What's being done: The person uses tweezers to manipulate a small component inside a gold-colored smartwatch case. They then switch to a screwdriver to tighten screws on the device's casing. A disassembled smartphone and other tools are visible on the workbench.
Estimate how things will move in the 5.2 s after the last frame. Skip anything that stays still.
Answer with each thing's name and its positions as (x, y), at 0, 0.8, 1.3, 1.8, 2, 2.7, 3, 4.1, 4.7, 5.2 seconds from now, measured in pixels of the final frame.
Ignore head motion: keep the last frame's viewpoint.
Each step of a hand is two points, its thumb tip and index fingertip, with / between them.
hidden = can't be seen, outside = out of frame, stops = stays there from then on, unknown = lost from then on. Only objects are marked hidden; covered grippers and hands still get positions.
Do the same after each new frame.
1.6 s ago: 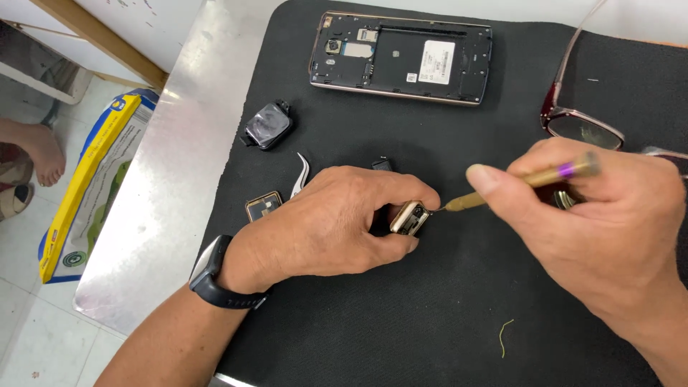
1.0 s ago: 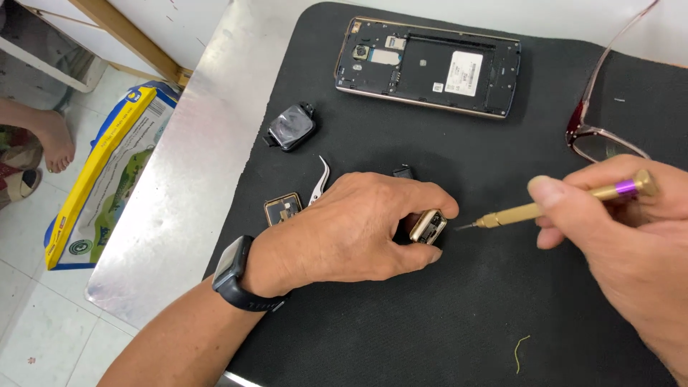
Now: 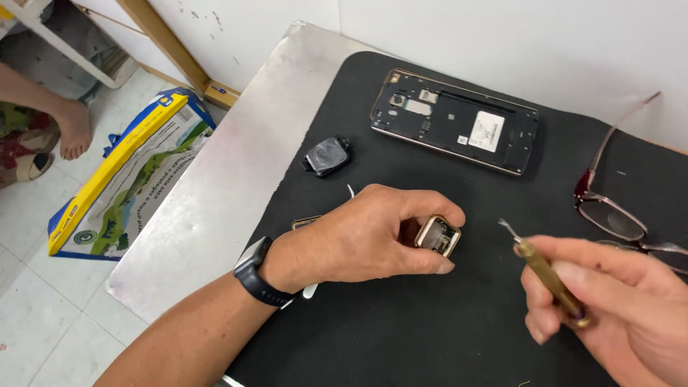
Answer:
gold smartwatch case: (437, 236) (435, 241) (433, 256) (431, 260) (430, 260) stops
brass precision screwdriver: (545, 273) (525, 258) (525, 269) (521, 273) (511, 280) (507, 279) (507, 278) (510, 278) stops
left hand: (450, 269)/(459, 237) (443, 274)/(456, 243) (443, 286)/(458, 253) (429, 294)/(454, 251) (419, 281)/(452, 248) (423, 283)/(444, 255) (421, 286)/(445, 251) stops
right hand: (566, 272)/(521, 246) (536, 259)/(507, 258) (525, 254)/(503, 281) (502, 281)/(491, 269) (494, 282)/(491, 273) (487, 278)/(484, 271) (490, 274)/(490, 270) (495, 274)/(488, 271) (503, 272)/(498, 279) (501, 279)/(497, 284)

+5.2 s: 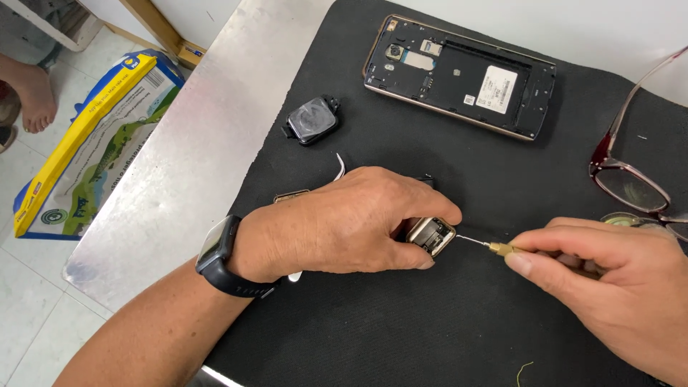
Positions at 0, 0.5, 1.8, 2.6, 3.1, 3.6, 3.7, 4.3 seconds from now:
left hand: (426, 265)/(457, 226) (426, 264)/(455, 227) (439, 267)/(458, 223) (439, 267)/(467, 211) (441, 267)/(469, 210) stops

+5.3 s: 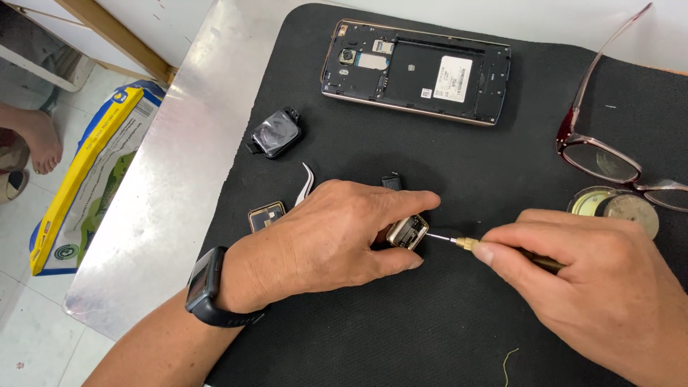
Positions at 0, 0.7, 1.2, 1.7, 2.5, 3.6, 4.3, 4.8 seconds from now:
right hand: (481, 244)/(484, 257) (494, 243)/(485, 250) (486, 251)/(488, 255) (492, 245)/(488, 246) (487, 244)/(483, 250) (477, 250)/(477, 244) stops

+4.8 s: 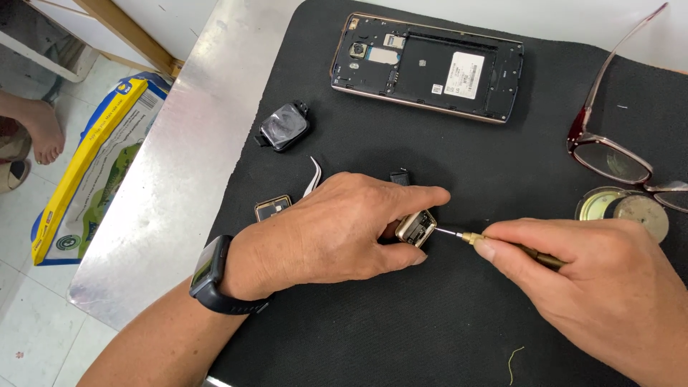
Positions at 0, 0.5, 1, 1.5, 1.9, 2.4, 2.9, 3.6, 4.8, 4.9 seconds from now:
gold smartwatch case: (415, 228) (420, 224) (422, 222) (424, 215) (422, 216) (423, 216) (424, 216) (426, 211) (430, 215) (430, 215)
left hand: (419, 258)/(449, 195) (428, 243)/(454, 198) (416, 238)/(452, 207) (415, 240)/(441, 225) (416, 241)/(441, 222) (418, 243)/(445, 223) (420, 243)/(445, 224) (434, 242)/(445, 226) (440, 244)/(447, 228) (442, 245)/(449, 229)
right hand: (484, 247)/(485, 238) (484, 247)/(488, 237) (485, 246)/(487, 244) (485, 243)/(495, 252) (487, 246)/(497, 261) (483, 246)/(520, 280) (484, 248)/(511, 275) (509, 244)/(500, 267) stops

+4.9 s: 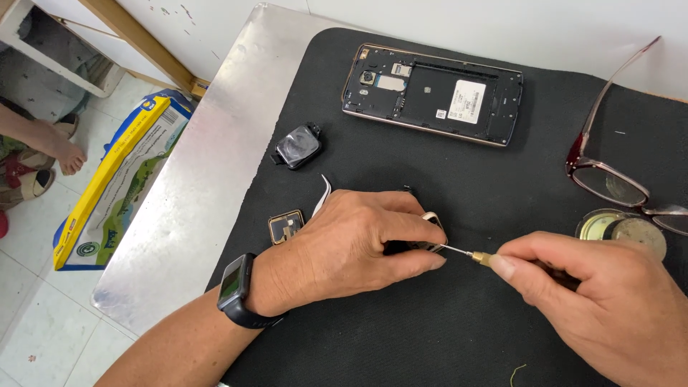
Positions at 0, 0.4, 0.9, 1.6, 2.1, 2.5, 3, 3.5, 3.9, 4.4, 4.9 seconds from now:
brass precision screwdriver: (510, 266) (510, 267) (510, 265) (508, 258) (504, 257) stops
left hand: (440, 260)/(446, 245) (439, 249)/(446, 247) (425, 249)/(447, 235) (419, 241)/(435, 231) (414, 257)/(445, 211) (416, 257)/(442, 215) stops
right hand: (502, 262)/(498, 285) (501, 263)/(497, 283) (502, 261)/(503, 277) (500, 252)/(500, 259) (494, 251)/(496, 258) (491, 251)/(493, 257) (488, 252)/(491, 258) (488, 256)/(491, 260) (490, 255)/(492, 263) (488, 254)/(489, 260) (491, 253)/(492, 256)

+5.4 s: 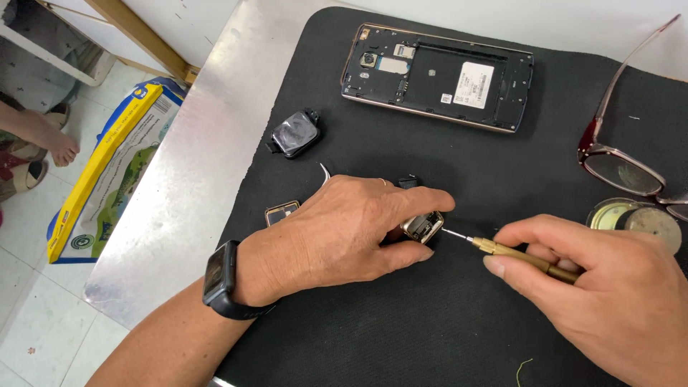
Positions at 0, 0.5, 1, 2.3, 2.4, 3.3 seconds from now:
right hand: (495, 256)/(500, 256) (495, 250)/(493, 252) (498, 250)/(495, 269) (495, 247)/(521, 290) (493, 246)/(523, 294) (495, 248)/(498, 278)

